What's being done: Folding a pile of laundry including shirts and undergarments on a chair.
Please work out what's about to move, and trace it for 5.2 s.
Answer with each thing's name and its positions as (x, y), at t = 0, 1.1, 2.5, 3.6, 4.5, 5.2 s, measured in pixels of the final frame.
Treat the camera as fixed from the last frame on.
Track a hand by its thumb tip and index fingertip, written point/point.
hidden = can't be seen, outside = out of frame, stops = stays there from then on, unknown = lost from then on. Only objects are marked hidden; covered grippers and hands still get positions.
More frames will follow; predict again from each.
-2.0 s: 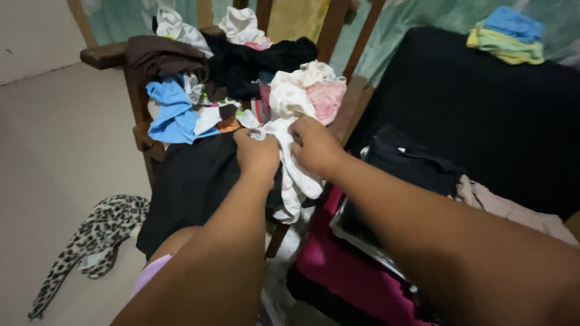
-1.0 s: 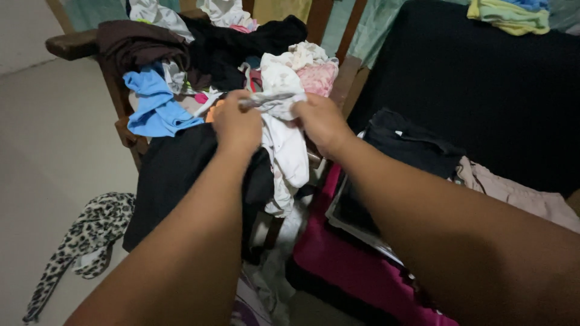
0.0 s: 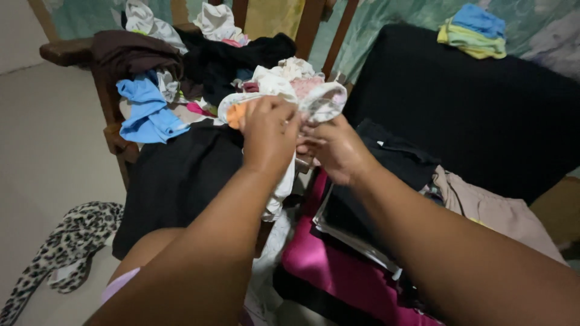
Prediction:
white floral underwear: (304, 101) (327, 103) (421, 193) (451, 205) (411, 184) (402, 183)
orange garment: (237, 115) (248, 131) stops
left hand: (300, 116)/(295, 111) (307, 122)/(293, 98) (419, 119)/(427, 136) (418, 137)/(395, 140) (389, 93)/(389, 96) (346, 111)/(325, 121)
right hand: (310, 127)/(305, 110) (387, 89)/(368, 88) (454, 183)/(445, 180) (546, 165)/(531, 171) (493, 170)/(497, 177) (516, 197)/(491, 184)

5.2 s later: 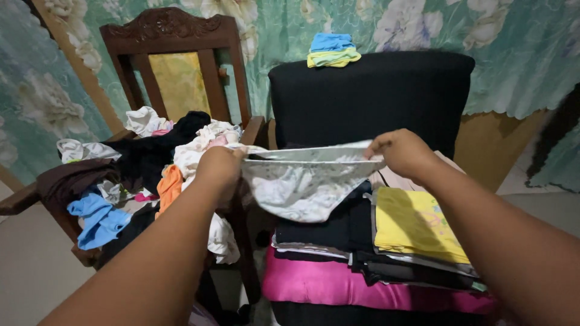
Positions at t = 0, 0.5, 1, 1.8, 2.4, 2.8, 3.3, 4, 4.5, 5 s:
white floral underwear: (308, 183) (310, 192) (318, 178) (318, 164) (320, 202) (315, 198) (313, 193) stops
left hand: (242, 151)/(234, 165) (238, 152)/(228, 151) (246, 149)/(233, 168) (252, 188)/(242, 187) (267, 227)/(260, 226) (266, 216)/(262, 210) (302, 215)/(301, 209) (287, 212)/(295, 203) (304, 211)/(300, 211) (300, 214)/(302, 206)
right hand: (388, 153)/(369, 152) (388, 155)/(380, 159) (404, 141)/(398, 146) (398, 179)/(393, 159) (384, 204)/(388, 198) (372, 186)/(375, 182) (331, 220)/(327, 207) (333, 202)/(331, 199) (329, 208)/(327, 205) (330, 206)/(329, 206)

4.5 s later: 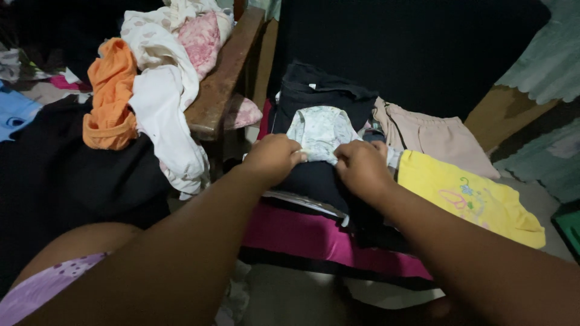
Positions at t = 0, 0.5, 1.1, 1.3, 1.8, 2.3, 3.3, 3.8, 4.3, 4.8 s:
white floral underwear: (322, 135) (323, 136) (320, 135) (320, 135) (321, 134) (319, 136) (318, 137) (322, 144) (345, 156) (403, 143)
left hand: (307, 158)/(300, 156) (301, 162)/(304, 151) (299, 163)/(301, 154) (292, 163)/(299, 152) (302, 149)/(295, 154) (297, 141)/(289, 143) (296, 156)/(302, 147) (306, 158)/(308, 147) (322, 163)/(324, 148) (395, 172)/(401, 160)
right hand: (339, 163)/(336, 157) (340, 160)/(336, 158) (334, 157)/(332, 153) (337, 156)/(335, 153) (326, 161)/(330, 151) (327, 153)/(328, 151) (323, 162)/(320, 146) (333, 152)/(332, 148) (361, 141)/(354, 143) (433, 138)/(415, 133)

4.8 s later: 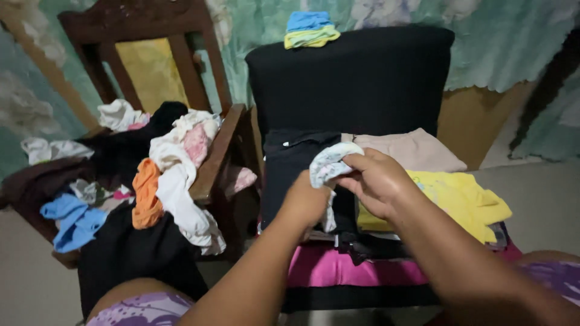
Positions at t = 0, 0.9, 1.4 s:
white floral underwear: (332, 165) (331, 157) (360, 186)
left hand: (332, 186)/(338, 176) (328, 165)/(326, 149) (350, 185)/(352, 161)
right hand: (348, 156)/(339, 156) (343, 175)/(344, 159) (378, 150)/(363, 154)

